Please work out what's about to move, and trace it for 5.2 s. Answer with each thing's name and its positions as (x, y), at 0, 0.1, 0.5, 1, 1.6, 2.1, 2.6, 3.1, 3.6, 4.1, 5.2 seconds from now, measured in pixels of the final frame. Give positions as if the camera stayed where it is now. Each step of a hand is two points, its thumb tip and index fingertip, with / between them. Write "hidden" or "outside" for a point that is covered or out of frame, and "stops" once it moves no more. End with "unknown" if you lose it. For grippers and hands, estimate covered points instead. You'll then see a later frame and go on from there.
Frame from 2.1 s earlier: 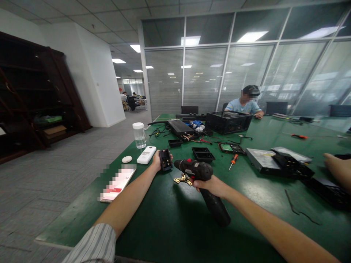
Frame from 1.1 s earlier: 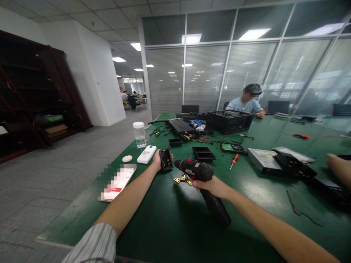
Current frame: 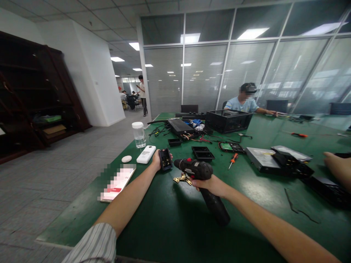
right hand: (190, 184)/(193, 182) (190, 184)/(193, 183) (190, 184)/(194, 184) (191, 184)/(193, 183) (191, 184)/(194, 183) (191, 183)/(193, 183) (192, 183)/(191, 181) (191, 182)/(193, 182) (194, 178)/(195, 180) stops

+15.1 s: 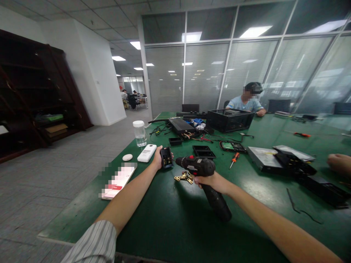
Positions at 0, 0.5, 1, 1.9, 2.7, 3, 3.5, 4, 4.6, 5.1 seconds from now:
black cordless drill: (205, 172) (205, 172) (205, 172) (204, 172) (205, 172) (206, 173) (224, 181) (211, 176) stops
right hand: (194, 180)/(194, 181) (194, 180)/(194, 181) (194, 180)/(194, 181) (194, 180)/(194, 180) (196, 181)/(194, 180) (196, 183)/(193, 180) (212, 190)/(205, 184) (202, 184)/(197, 181) (200, 182)/(196, 181) (201, 182)/(195, 179)

